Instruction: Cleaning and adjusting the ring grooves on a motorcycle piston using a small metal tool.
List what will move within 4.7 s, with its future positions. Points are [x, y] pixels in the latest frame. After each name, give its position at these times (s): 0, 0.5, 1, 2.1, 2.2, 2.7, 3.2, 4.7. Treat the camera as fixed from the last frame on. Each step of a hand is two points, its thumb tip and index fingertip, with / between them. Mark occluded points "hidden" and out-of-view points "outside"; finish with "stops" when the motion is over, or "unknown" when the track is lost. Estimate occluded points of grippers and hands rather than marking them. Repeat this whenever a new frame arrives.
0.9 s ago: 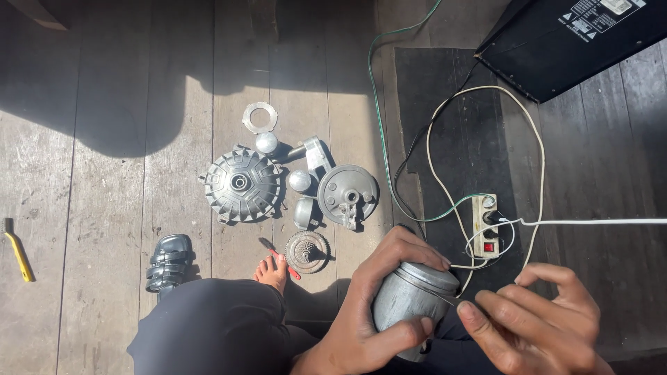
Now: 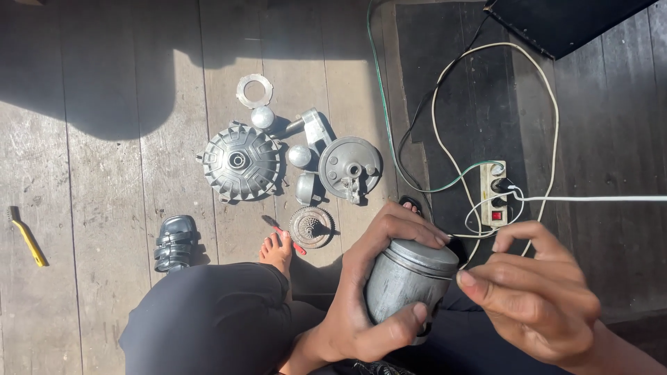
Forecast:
silver metal piston: [410, 286] [406, 287] [408, 283] [406, 290] [404, 290] [399, 289] [407, 291] [418, 304]
thin metal blade tool: [455, 274] [455, 278] [456, 279] [458, 305] [471, 312] [459, 302] [472, 311] [475, 333]
left hand: [416, 319]/[437, 248] [410, 321]/[436, 259] [411, 317]/[439, 254] [403, 322]/[437, 258] [402, 322]/[436, 257] [396, 318]/[431, 257] [401, 322]/[441, 262] [398, 327]/[449, 272]
right hand: [460, 284]/[465, 286] [461, 293]/[469, 294] [462, 288]/[468, 296] [475, 306]/[490, 316] [487, 311]/[501, 315] [476, 312]/[479, 316] [490, 315]/[501, 333] [496, 336]/[511, 346]

